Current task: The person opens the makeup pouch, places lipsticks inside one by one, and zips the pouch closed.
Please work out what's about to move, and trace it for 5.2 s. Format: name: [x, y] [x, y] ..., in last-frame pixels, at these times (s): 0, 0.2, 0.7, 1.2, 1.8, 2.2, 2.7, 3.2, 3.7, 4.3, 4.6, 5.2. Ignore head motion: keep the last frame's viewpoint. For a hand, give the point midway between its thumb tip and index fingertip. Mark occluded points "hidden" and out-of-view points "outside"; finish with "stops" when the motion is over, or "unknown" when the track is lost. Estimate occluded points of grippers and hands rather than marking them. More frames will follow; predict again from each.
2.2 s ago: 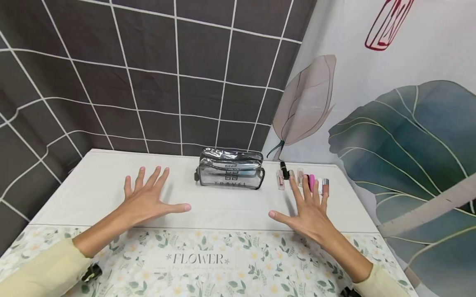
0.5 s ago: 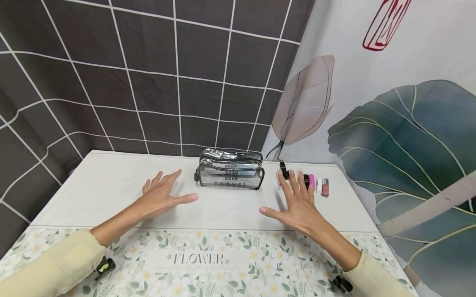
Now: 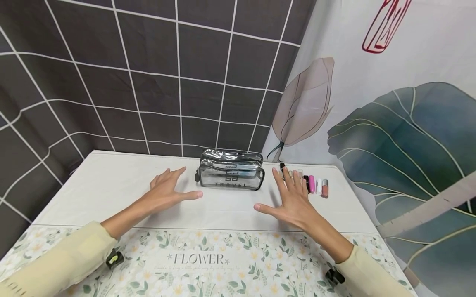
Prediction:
clear makeup pouch with black trim: [231, 170] [231, 170] [231, 170] [231, 170] [231, 170] [231, 170] [231, 170] [232, 170] [235, 168] [237, 167] [240, 165] [244, 163]
left hand: [195, 179] [196, 179] [199, 176] [201, 174] [204, 173] [207, 174] [206, 172] [208, 173] [210, 172] [211, 170] [213, 166] [219, 161]
right hand: [269, 186] [266, 183] [263, 175] [257, 168] [255, 164] [252, 164] [251, 164] [252, 164] [256, 163] [259, 163] [263, 163] [268, 164]

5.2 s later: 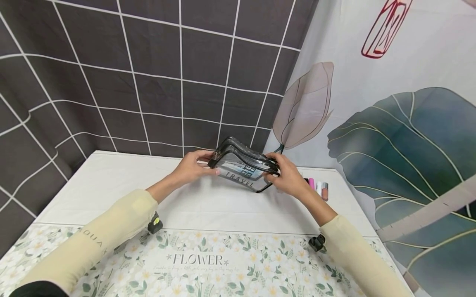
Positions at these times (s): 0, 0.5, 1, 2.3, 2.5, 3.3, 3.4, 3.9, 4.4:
left hand: [219, 162] [224, 160] [228, 157] [229, 157] [232, 156] [234, 155] [235, 155] [235, 156] [231, 158]
right hand: [268, 166] [272, 166] [275, 166] [250, 138] [247, 139] [237, 148] [236, 148] [241, 146] [244, 147]

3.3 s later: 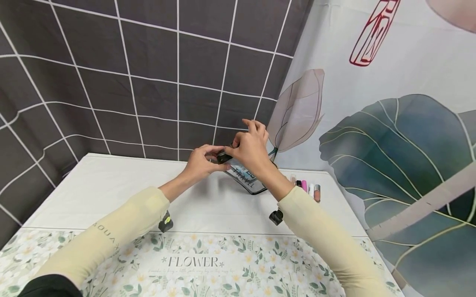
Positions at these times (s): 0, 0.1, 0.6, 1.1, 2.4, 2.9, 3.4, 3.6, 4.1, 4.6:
clear makeup pouch with black trim: [248, 166] [249, 166] [249, 166] [248, 166] [245, 166] [240, 166] [239, 168] [240, 168] [239, 170] [237, 171]
left hand: [230, 157] [230, 157] [230, 158] [227, 160] [219, 164] [215, 166] [214, 171] [214, 173] [213, 177] [211, 179]
right hand: [233, 150] [232, 150] [237, 149] [240, 149] [249, 146] [258, 156] [269, 161] [274, 163] [278, 168] [275, 169]

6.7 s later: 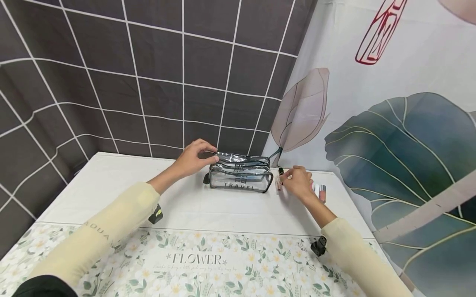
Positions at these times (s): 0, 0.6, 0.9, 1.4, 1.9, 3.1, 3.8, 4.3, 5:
rose lip gloss with silver cap: [322, 194] [323, 194] [323, 194] [323, 194] [324, 193] [321, 173] [298, 157] [277, 155] [252, 157]
left hand: [220, 155] [226, 161] [226, 163] stops
right hand: [286, 179] [313, 187] [326, 194] [331, 200] [331, 201] [328, 181] [306, 166] [285, 160] [261, 161]

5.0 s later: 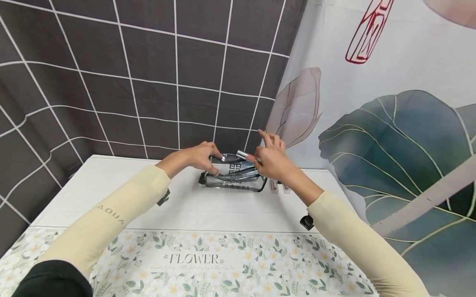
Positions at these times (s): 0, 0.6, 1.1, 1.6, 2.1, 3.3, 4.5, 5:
rose lip gloss with silver cap: [247, 157] [234, 162] [232, 186] stops
right hand: [255, 160] [245, 166] [242, 165] [244, 165] [254, 161] [294, 169] [320, 188] [318, 191]

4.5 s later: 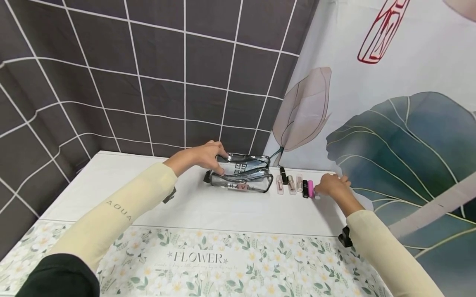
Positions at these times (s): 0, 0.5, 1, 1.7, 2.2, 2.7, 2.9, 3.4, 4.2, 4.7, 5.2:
white lipstick tube: [318, 192] [318, 192] [318, 193] [322, 176] [308, 168] [297, 158] [290, 153] [270, 149] [243, 158] [237, 163] hidden
right hand: [327, 190] [325, 193] [323, 193] [328, 183] [317, 177] [305, 166] [298, 161] [280, 156] [254, 162] [248, 167] [248, 168]

